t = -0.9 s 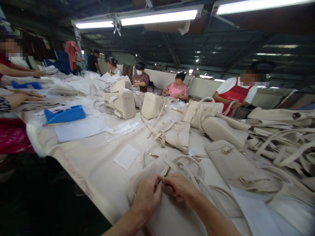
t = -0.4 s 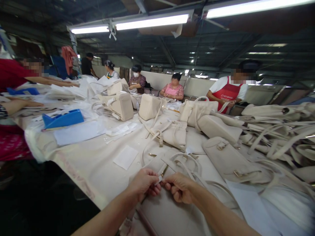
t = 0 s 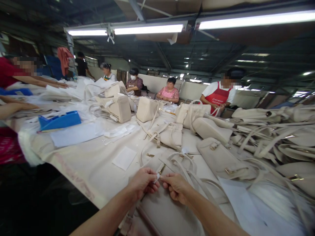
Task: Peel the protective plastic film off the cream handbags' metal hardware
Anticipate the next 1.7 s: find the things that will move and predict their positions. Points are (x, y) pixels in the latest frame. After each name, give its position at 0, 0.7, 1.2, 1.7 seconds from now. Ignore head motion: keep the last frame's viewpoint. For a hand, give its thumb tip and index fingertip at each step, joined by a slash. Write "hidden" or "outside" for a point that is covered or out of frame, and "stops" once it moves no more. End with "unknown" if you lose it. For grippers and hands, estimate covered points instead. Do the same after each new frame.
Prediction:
cream handbag with gold zipper: (166, 203) (163, 194) (164, 190) (162, 196)
left hand: (158, 178)/(156, 176) (161, 177)/(155, 174) (157, 181)/(163, 184) (158, 187)/(162, 184)

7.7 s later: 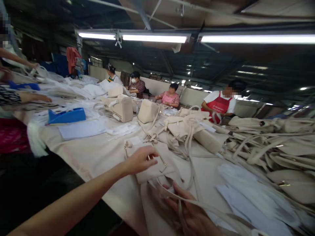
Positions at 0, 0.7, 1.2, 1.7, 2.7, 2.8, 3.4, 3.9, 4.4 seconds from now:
cream handbag with gold zipper: (148, 161) (144, 153) stops
cream handbag with gold flap clasp: hidden (169, 211) (175, 216) (167, 206) (146, 210) (146, 210) (152, 188) (152, 168) (153, 166)
left hand: (155, 163)/(158, 158) (153, 212)/(149, 212) (157, 202)/(159, 204) (153, 162)/(150, 168) (134, 231)/(127, 219) (133, 226)/(126, 227) (85, 175)/(91, 172) (135, 162)/(133, 140) (138, 146)/(142, 139)

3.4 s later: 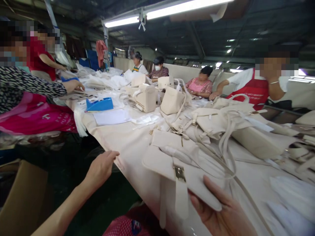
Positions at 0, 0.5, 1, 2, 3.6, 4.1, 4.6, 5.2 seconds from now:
cream handbag with gold flap clasp: (181, 187) (186, 167) (182, 162) (175, 187) (173, 184) (169, 169) (178, 170) (187, 173)
left hand: (114, 158)/(119, 156) (162, 156)/(161, 132) (165, 138)/(169, 131) (175, 169)/(175, 173) (176, 172)/(175, 177) (191, 200)/(199, 204) (219, 166)/(216, 171) (219, 168)/(220, 176)
right hand: (200, 178)/(191, 177) (220, 118)/(215, 107) (189, 159)/(194, 161) (185, 167)/(183, 165) (189, 172)/(189, 173) (186, 164)/(183, 160) (181, 166)/(172, 156) (233, 173)/(224, 166)

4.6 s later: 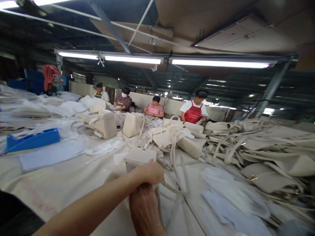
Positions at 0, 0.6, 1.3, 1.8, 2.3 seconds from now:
cream handbag with gold flap clasp: (130, 197) (138, 196) (138, 194) (133, 187) (129, 183)
left hand: (163, 178)/(160, 184) (161, 180)/(162, 186) (160, 179)/(160, 184) (168, 187)/(171, 192) (120, 196)/(122, 205)
right hand: (132, 191)/(123, 183) (168, 180)/(164, 176) (171, 191)/(171, 196) (148, 158)/(150, 165) (153, 167)/(146, 165)

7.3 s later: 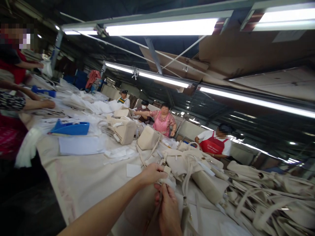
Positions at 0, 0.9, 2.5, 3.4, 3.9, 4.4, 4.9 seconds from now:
cream handbag with gold flap clasp: (150, 210) (153, 206) (161, 213) (160, 220) (160, 224) stops
left hand: (166, 175)/(165, 180) (152, 207)/(154, 211) (169, 189)/(167, 184) (161, 188)/(159, 193) (158, 197)/(153, 193) (151, 200)/(150, 197) (151, 204)/(153, 197)
right hand: (161, 181)/(157, 185) (174, 182)/(172, 183) (180, 168)/(178, 174) (163, 197)/(159, 196) (156, 198)/(153, 190) (149, 202)/(149, 194) (154, 203)/(153, 193)

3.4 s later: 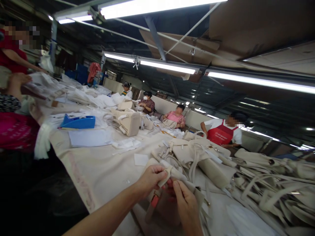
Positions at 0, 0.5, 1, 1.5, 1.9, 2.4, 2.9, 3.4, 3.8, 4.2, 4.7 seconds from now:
left hand: (170, 175)/(168, 179) (167, 183)/(162, 179) (160, 186)/(159, 183) (161, 190)/(162, 183) (163, 193)/(164, 193) (161, 193)/(161, 195) (162, 193)/(162, 190) (161, 190)/(158, 188) (160, 192)/(157, 192) (164, 198)/(158, 195) (164, 198)/(157, 189)
right hand: (172, 183)/(167, 182) (165, 184)/(161, 177) (158, 187)/(157, 180) (163, 188)/(162, 180) (164, 187)/(167, 177) (163, 192)/(167, 180) (165, 189)/(165, 181) (166, 190)/(166, 185) (168, 193)/(165, 188) (164, 195)/(164, 194) (162, 200)/(165, 204)

